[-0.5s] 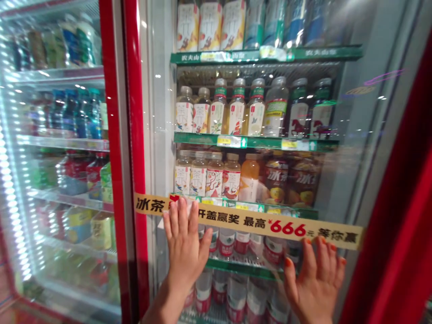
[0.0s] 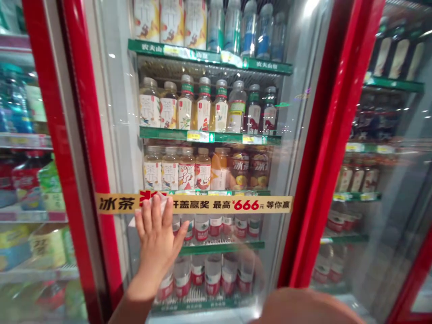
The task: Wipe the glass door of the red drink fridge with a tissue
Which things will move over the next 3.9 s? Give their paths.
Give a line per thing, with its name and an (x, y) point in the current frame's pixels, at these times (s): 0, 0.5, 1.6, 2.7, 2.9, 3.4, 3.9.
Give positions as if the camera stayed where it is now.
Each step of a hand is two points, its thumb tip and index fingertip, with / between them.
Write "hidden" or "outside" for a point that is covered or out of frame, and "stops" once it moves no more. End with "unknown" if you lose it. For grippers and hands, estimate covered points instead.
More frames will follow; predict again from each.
white tissue: (155, 205) (111, 212) (164, 199) (185, 211) (143, 216) (139, 238) (162, 258)
left hand: (182, 223)/(166, 201) (156, 211)/(128, 191) (198, 221)/(179, 193) (204, 236)/(193, 212) (169, 229)/(146, 214) (165, 246)/(146, 233) (184, 266)/(171, 249)

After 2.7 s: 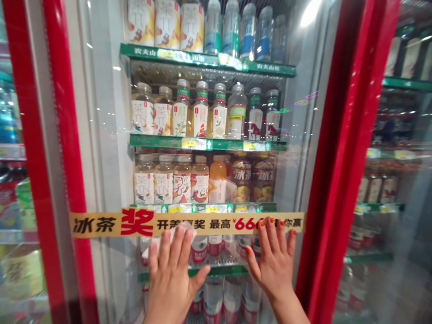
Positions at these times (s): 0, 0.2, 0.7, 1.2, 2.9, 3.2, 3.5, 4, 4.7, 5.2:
white tissue: (180, 230) (130, 236) (124, 263) (151, 288) hidden (330, 231) (245, 221) (283, 195) (190, 209) (149, 191)
left hand: (202, 261)/(188, 232) (161, 251)/(133, 233) (156, 273)/(132, 257) (178, 298)/(162, 277) unknown

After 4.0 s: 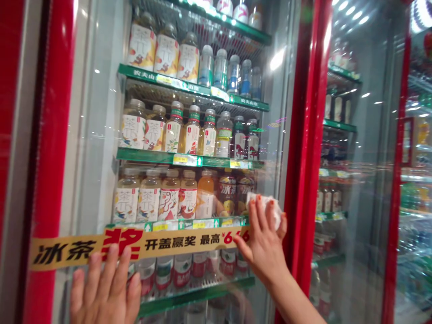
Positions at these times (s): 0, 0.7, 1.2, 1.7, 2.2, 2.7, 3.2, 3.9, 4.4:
white tissue: (265, 208) (182, 226) (141, 209) (155, 167) (249, 244) (267, 281) outside (227, 296) (243, 300)
left hand: (136, 274)/(126, 255) (137, 274)/(127, 255) (134, 278)/(121, 259) (131, 280)/(119, 262) (136, 276)/(125, 255) unknown
right hand: (230, 231)/(248, 201) (165, 264)/(174, 218) (107, 261)/(122, 206) (102, 202)/(128, 155) (217, 262)/(240, 236) (239, 294)/(262, 272) outside outside/(202, 297) (230, 289)/(233, 262)

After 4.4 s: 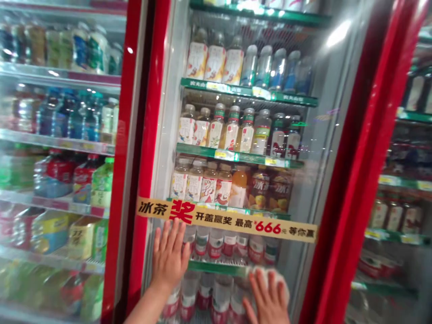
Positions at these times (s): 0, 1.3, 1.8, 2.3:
white tissue: (269, 283) (292, 245) (294, 240) (294, 248)
right hand: (257, 270)/(260, 250) (262, 251)/(284, 238) (258, 254)/(277, 240) (266, 253)/(287, 237)

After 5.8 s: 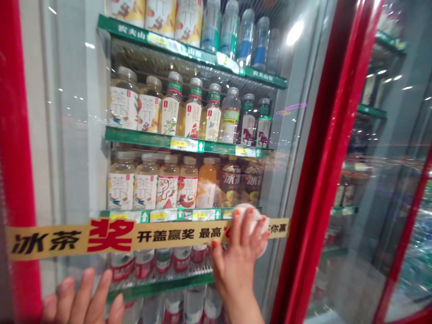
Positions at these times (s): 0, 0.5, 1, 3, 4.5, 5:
white tissue: (250, 227) (213, 227) (184, 200) (228, 254) (269, 315) (236, 314)
right hand: (216, 244)/(236, 218) (186, 248)/(197, 215) (146, 242)/(153, 199) (202, 274)/(215, 246) (247, 314)/(269, 305) outside/(217, 305)

